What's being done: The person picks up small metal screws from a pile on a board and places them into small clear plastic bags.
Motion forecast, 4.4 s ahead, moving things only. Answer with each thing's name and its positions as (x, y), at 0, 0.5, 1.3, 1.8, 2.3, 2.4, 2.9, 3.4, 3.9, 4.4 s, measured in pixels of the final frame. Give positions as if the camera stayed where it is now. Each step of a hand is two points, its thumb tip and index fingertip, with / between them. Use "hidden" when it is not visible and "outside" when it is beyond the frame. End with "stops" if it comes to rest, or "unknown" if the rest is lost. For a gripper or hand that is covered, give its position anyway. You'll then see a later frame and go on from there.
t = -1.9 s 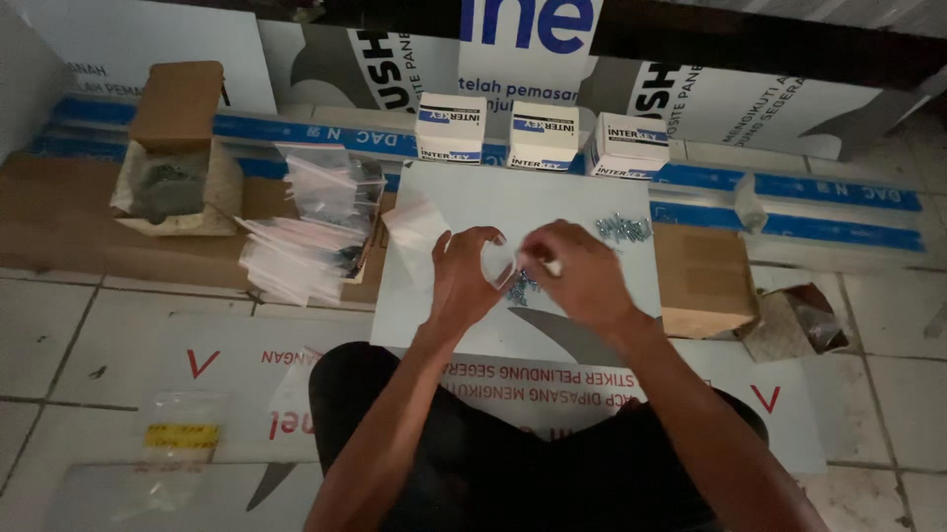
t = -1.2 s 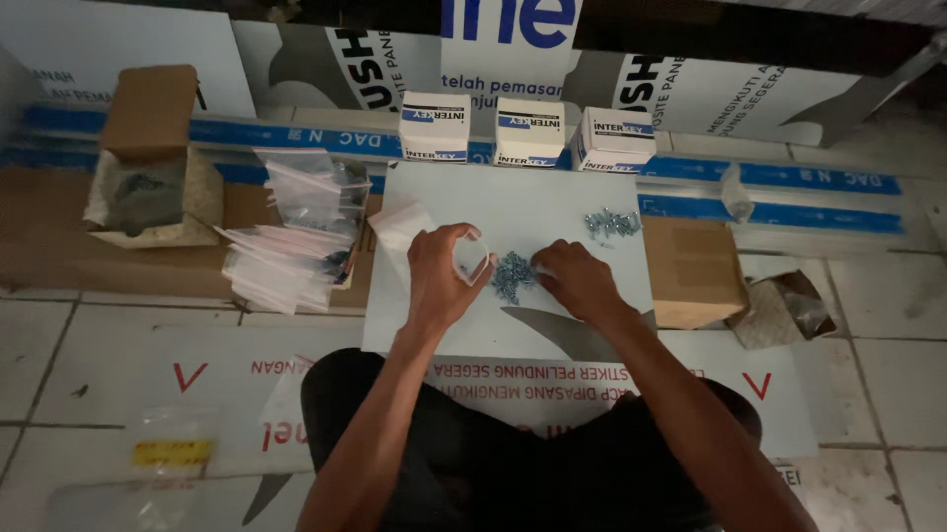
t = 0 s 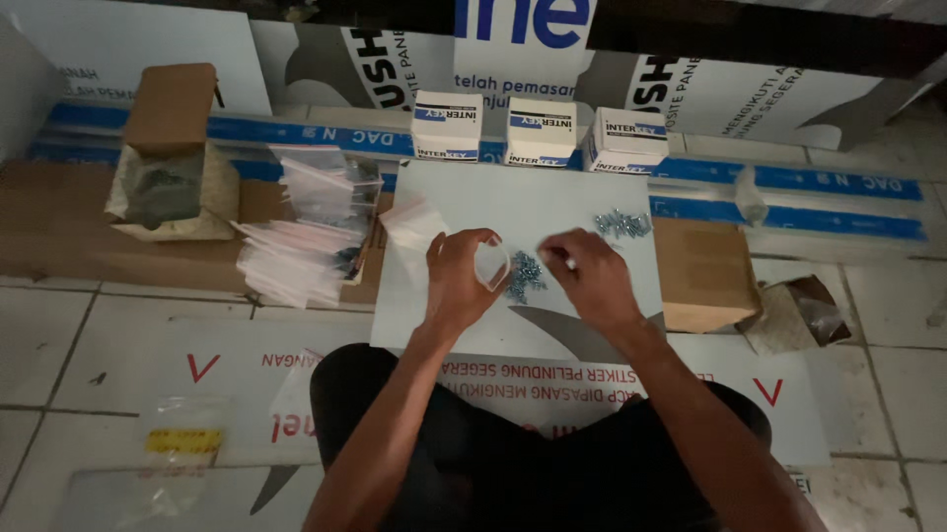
small clear zip bag: (491, 265) (465, 253) (490, 260) (472, 252) (474, 258) (476, 260) (483, 264) (468, 255) (476, 259) (477, 257)
left hand: (506, 270)/(496, 239) (494, 253)/(474, 232) (510, 257)/(494, 232) (494, 247)/(476, 226) (496, 259)/(479, 236) (499, 259)/(481, 237) (502, 272)/(488, 239) (490, 257)/(472, 235) (496, 261)/(480, 236) (495, 256)/(482, 231)
right hand: (542, 250)/(545, 243) (559, 272)/(556, 264) (530, 237)/(527, 229) (538, 272)/(542, 271) (538, 292)/(538, 284) (548, 271)/(552, 265) (491, 259)/(493, 248) (544, 293)/(546, 281) (552, 274)/(551, 271) (503, 233)/(497, 226)

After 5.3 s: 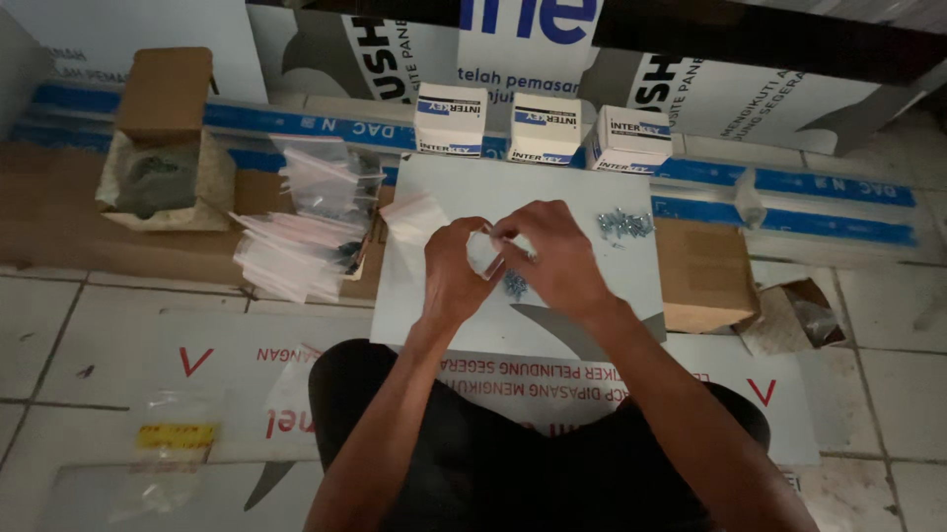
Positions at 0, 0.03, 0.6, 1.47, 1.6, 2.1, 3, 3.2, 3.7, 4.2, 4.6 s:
small clear zip bag: (484, 253) (483, 253) (473, 252) (475, 257) (477, 257) (481, 258) (472, 253) (473, 252) (441, 245) (487, 251) (451, 239)
left hand: (505, 255)/(488, 223) (504, 256)/(488, 223) (498, 253)/(478, 231) (499, 259)/(481, 236) (499, 259)/(482, 235) (499, 257)/(485, 235) (498, 255)/(478, 233) (498, 253)/(479, 232) (470, 240)/(464, 219) (512, 261)/(500, 237) (487, 241)/(468, 220)
right hand: (503, 241)/(495, 233) (500, 241)/(492, 233) (530, 269)/(527, 262) (538, 277)/(535, 271) (544, 274)/(541, 267) (539, 242)/(538, 233) (534, 277)/(536, 268) (537, 282)/(537, 280) (543, 275)/(546, 284) (507, 236)/(502, 229) (538, 278)/(531, 274)

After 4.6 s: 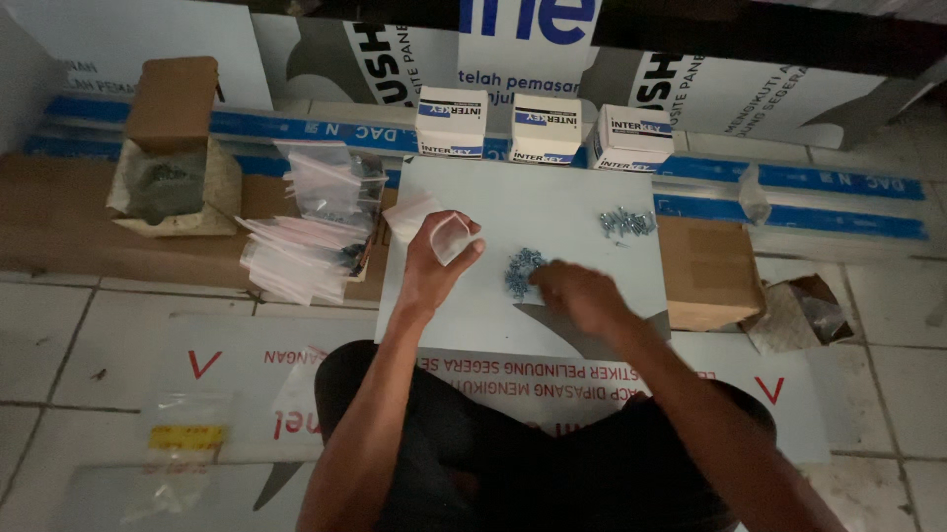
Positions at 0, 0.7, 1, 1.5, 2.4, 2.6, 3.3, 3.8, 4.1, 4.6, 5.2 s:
small clear zip bag: (451, 241) (461, 245) (459, 246) (480, 254) (460, 247) (460, 249) (467, 251) (503, 258) (464, 240) (467, 246) (471, 253)
left hand: (487, 242)/(468, 221) (495, 248)/(474, 224) (494, 249)/(475, 228) (501, 254)/(490, 228) (489, 247)/(468, 228) (491, 249)/(472, 231) (494, 258)/(476, 235) (522, 268)/(508, 234) (496, 238)/(473, 218) (497, 249)/(476, 227) (496, 261)/(478, 232)
right hand: (539, 278)/(532, 274) (538, 297)/(532, 282) (538, 286)/(542, 282) (500, 241)/(504, 236) (561, 287)/(562, 284) (566, 286)/(565, 289) (591, 270)/(589, 264) (521, 247)/(524, 241) (585, 288)/(588, 282) (580, 292)/(577, 291) (514, 244)/(515, 227)

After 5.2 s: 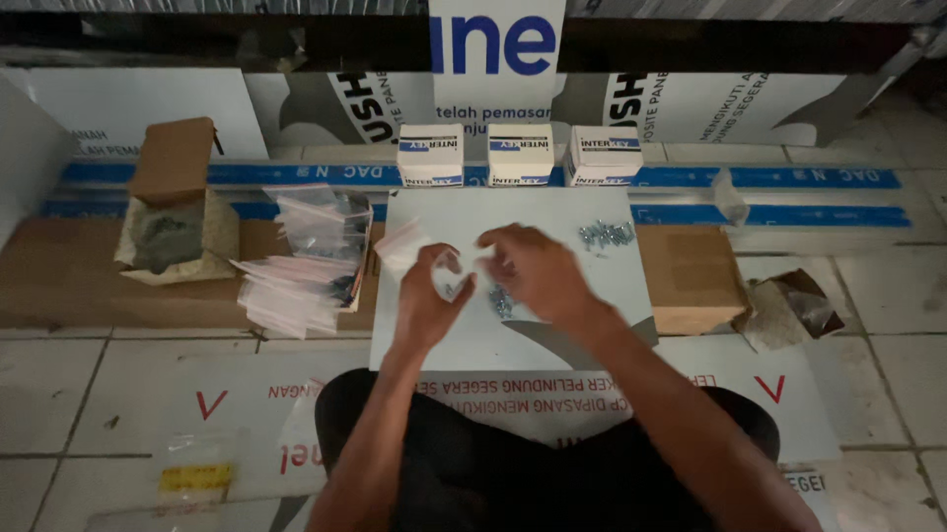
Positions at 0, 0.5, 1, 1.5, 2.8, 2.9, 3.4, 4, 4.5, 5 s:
small clear zip bag: (448, 276) (432, 283) (462, 294) (466, 294) (459, 288) (454, 288) (468, 291) (451, 289) stops
left hand: (473, 282)/(454, 256) (456, 286)/(437, 264) (487, 297)/(466, 275) (484, 288)/(469, 273) (478, 283)/(459, 265) (475, 285)/(457, 265) (485, 294)/(468, 265) (473, 286)/(452, 268) stops
right hand: (486, 264)/(487, 248) (555, 293)/(551, 283) (557, 285)/(558, 282) (511, 265)/(506, 255) (527, 263)/(533, 256) (537, 256)/(544, 251) (479, 281)/(481, 278) (544, 285)/(544, 278) (527, 264)/(527, 258) (520, 253)/(523, 248)

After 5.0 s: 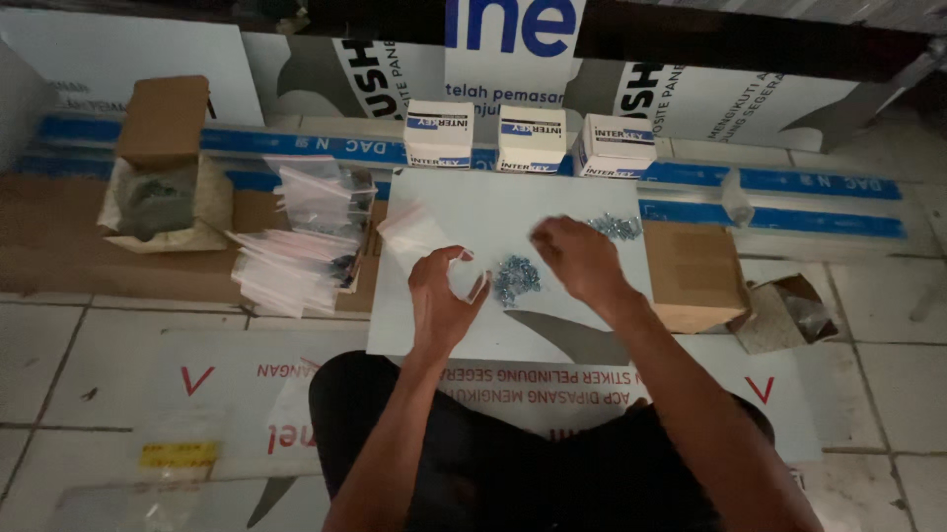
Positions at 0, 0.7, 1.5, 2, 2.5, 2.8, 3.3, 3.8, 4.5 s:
right hand: (533, 242)/(535, 236) (548, 257)/(542, 254) (558, 257)/(552, 253) (554, 266)/(553, 261) (487, 268)/(477, 246) (561, 252)/(546, 251) (561, 266)/(563, 269) (494, 258)/(492, 253) (548, 286)/(546, 283)

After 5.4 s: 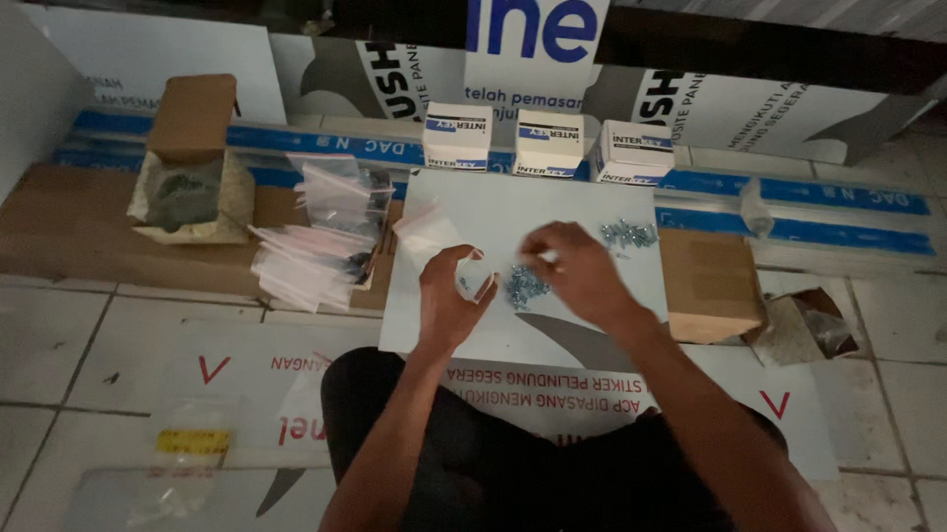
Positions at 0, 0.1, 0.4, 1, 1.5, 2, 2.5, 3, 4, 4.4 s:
right hand: (522, 256)/(524, 248) (497, 258)/(494, 250) (545, 237)/(540, 234) (563, 263)/(564, 263) (495, 257)/(486, 241) (561, 279)/(560, 274) (567, 262)/(571, 268) (490, 273)/(488, 261) (553, 274)/(555, 267) (476, 263)/(477, 253)

